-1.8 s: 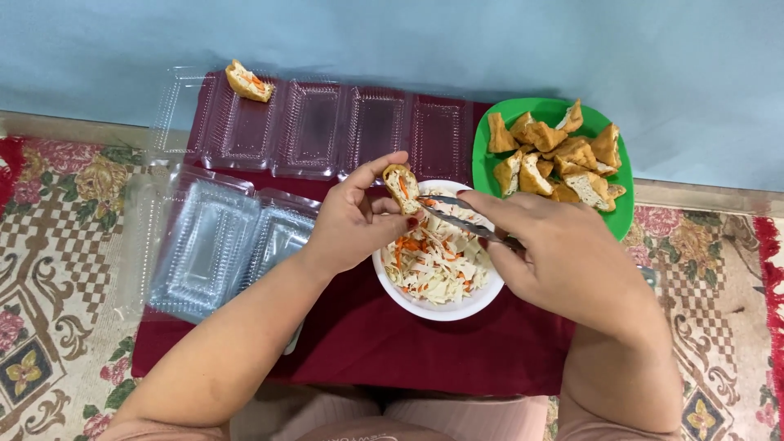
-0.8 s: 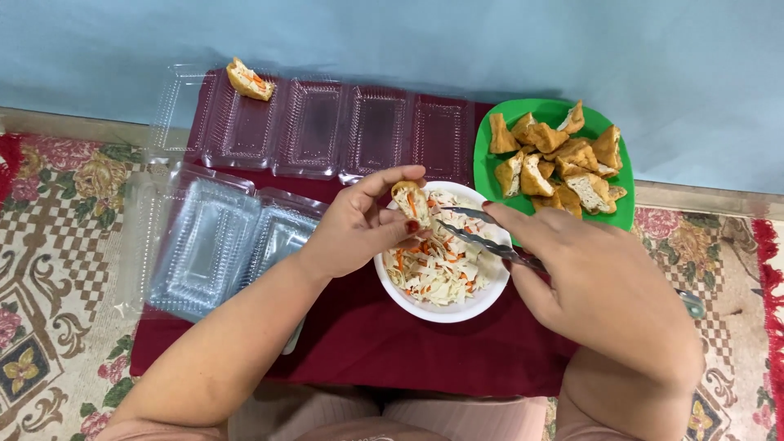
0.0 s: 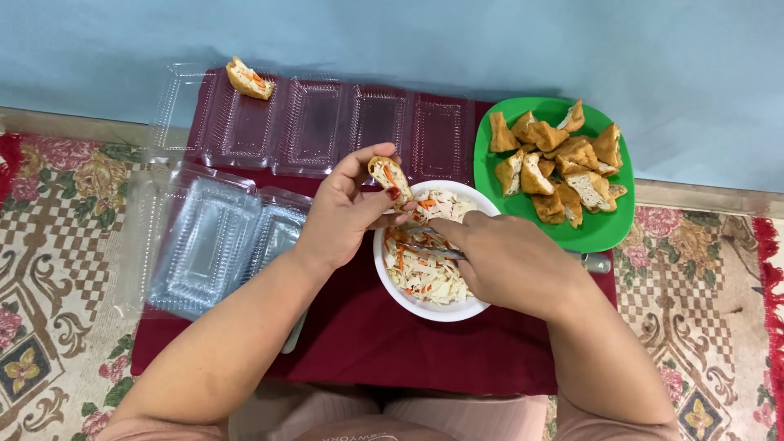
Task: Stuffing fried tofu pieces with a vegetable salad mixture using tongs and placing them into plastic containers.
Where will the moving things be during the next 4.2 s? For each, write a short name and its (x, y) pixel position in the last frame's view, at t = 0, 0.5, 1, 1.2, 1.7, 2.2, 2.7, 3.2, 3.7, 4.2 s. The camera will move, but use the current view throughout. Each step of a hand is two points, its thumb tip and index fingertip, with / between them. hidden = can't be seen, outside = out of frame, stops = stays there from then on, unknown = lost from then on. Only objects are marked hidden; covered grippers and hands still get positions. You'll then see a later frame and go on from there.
stuffed fried tofu piece: (390, 178) (391, 178) (375, 127) (364, 114) (376, 183) (371, 173) (397, 186) (394, 188) stops
metal tongs: (443, 245) (489, 230) (461, 247) (466, 238) (460, 240) (468, 249) (465, 220) (486, 228) (503, 234) (500, 228)
left hand: (397, 193)/(390, 147) (397, 198)/(395, 142) (381, 142)/(372, 86) (372, 130)/(358, 76) (371, 210)/(376, 144) (370, 195)/(371, 142) (389, 198)/(395, 161) (379, 193)/(385, 159) stops
right hand: (467, 258)/(439, 226) (507, 250)/(479, 213) (482, 264)/(457, 228) (482, 254)/(459, 215) (474, 265)/(446, 228) (485, 267)/(445, 236) (478, 236)/(450, 195) (492, 248)/(474, 193) (519, 261)/(516, 211) (514, 245)/(513, 217)

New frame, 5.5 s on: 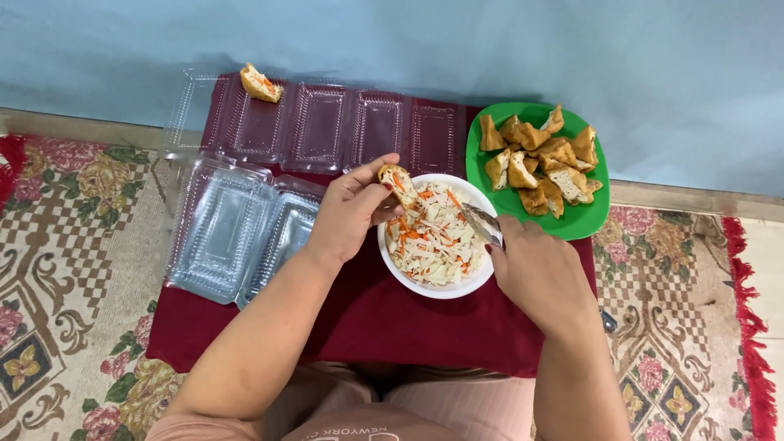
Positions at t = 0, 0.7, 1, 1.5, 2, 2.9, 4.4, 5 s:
metal tongs: (489, 229) (489, 230) (486, 235) (452, 230) (444, 225) (480, 168) stops
left hand: (386, 191)/(393, 158) (387, 191)/(393, 158) (391, 195)/(394, 157) (394, 203)/(400, 160) (399, 200)/(398, 157) (403, 202)/(399, 161) (392, 204)/(390, 155) (392, 203)/(393, 158)
right hand: (493, 244)/(505, 221) (494, 243)/(502, 222) (494, 259)/(494, 227) (463, 250)/(469, 213) (456, 241)/(460, 229) (471, 178)/(484, 141) stops

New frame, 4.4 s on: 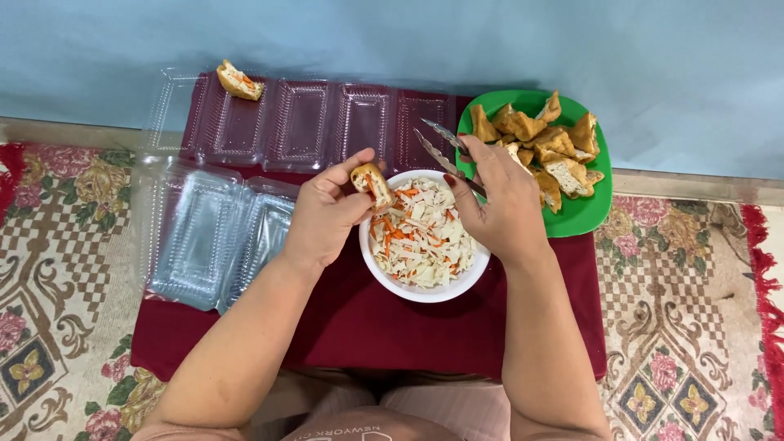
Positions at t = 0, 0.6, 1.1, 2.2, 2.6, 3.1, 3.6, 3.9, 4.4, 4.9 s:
metal tongs: (458, 163) (457, 164) (454, 167) (439, 251) (426, 243) (460, 230) (466, 233) (464, 230) (464, 186) (437, 209)
left hand: (371, 204)/(368, 152) (371, 203)/(372, 155) (369, 202)/(372, 155) (374, 189)/(370, 152) (370, 193)/(366, 151) (368, 195)/(366, 156) (365, 187)/(366, 158) stops
right hand: (449, 172)/(462, 136) (453, 175)/(463, 137) (451, 177)/(459, 138) (456, 258)/(452, 257) (444, 243)/(448, 250) (479, 248)/(462, 220) (466, 254)/(476, 237) (482, 248)/(469, 229) (476, 206)/(457, 166) (443, 218)/(438, 191)

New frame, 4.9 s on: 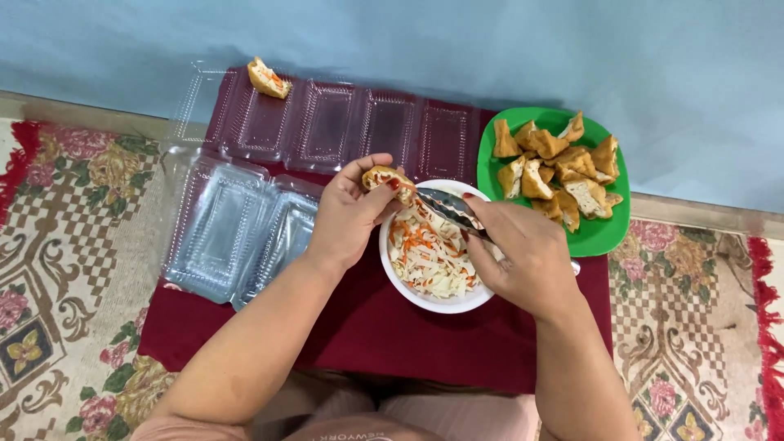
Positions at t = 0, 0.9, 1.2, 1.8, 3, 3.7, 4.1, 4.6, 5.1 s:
stuffed fried tofu piece: (390, 183) (391, 180) (391, 180) (385, 188) (432, 231) (412, 204) (408, 187) stops
metal tongs: (466, 218) (446, 210) (445, 210) (464, 217) (490, 209) (492, 207) (486, 207) (483, 216) (489, 217)
left hand: (395, 187)/(389, 160) (401, 194)/(397, 158) (399, 190)/(396, 159) (389, 191)/(389, 171) (439, 241)/(444, 232) (419, 215)/(423, 189) (412, 207)/(410, 164) (409, 198)/(410, 163) (403, 195)/(402, 153)
right hand: (469, 227)/(468, 200) (455, 219)/(453, 194) (456, 222)/(454, 197) (465, 227)/(469, 194) (482, 213)/(488, 177) (483, 209)/(491, 171) (481, 211)/(488, 174) (494, 221)/(484, 196) (500, 227)/(489, 200)

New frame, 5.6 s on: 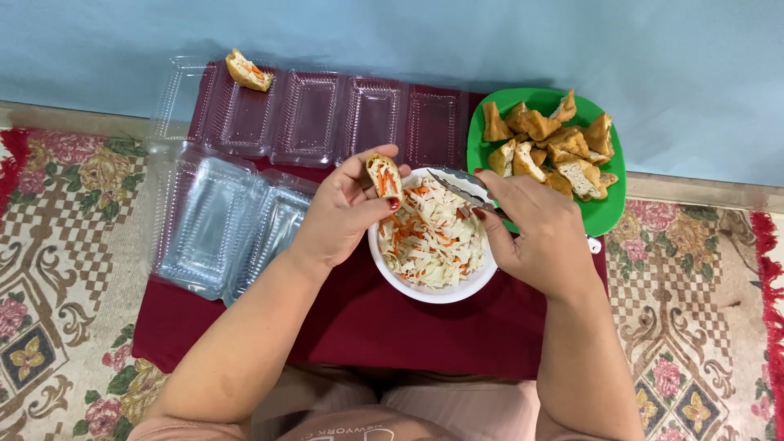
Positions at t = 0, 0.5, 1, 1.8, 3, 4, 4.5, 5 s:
metal tongs: (479, 198) (475, 199) (474, 199) (474, 201) (471, 202) (453, 213) (458, 204) (479, 199)
left hand: (400, 211)/(393, 153) (397, 213)/(395, 158) (402, 216)/(395, 156) (392, 200)/(395, 157) (385, 196)/(396, 158) (397, 202)/(402, 163) (396, 207)/(405, 167) (390, 204)/(396, 175)
right hand: (481, 203)/(478, 173) (478, 203)/(474, 177) (478, 202)/(473, 177) (478, 204)/(473, 177) (474, 211)/(471, 178) (452, 225)/(453, 186) (462, 218)/(462, 181) (479, 211)/(479, 171)

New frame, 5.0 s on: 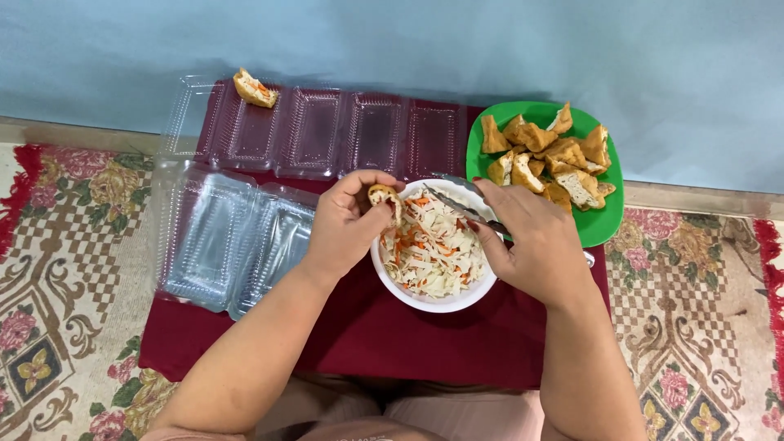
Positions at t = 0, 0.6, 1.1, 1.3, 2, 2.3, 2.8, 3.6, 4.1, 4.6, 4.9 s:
stuffed fried tofu piece: (385, 200) (386, 187) (380, 188) (379, 188) (381, 184) (380, 185) (387, 189) (393, 193) (394, 199) (387, 196) (389, 194)
metal tongs: (477, 208) (470, 231) (466, 233) (467, 241) (444, 251) (456, 248) (490, 224) (441, 223) (474, 228) (468, 262) (460, 263)
left hand: (390, 213)/(396, 185) (379, 202)/(382, 155) (381, 199)/(380, 159) (380, 200)/(378, 161) (379, 203)/(377, 155) (375, 199)/(377, 156) (371, 200)/(386, 162) (383, 208)/(395, 166) (395, 209)/(397, 170) (395, 207)/(391, 166) (391, 204)/(390, 167)
right hand: (477, 220)/(476, 181) (477, 246)/(466, 212) (478, 248)/(462, 212) (476, 256)/(459, 221) (457, 265)/(442, 239) (475, 262)/(453, 236) (511, 246)/(493, 208) (455, 237)/(446, 209) (479, 243)/(477, 202) (480, 276)/(459, 242) (472, 280)/(453, 250)

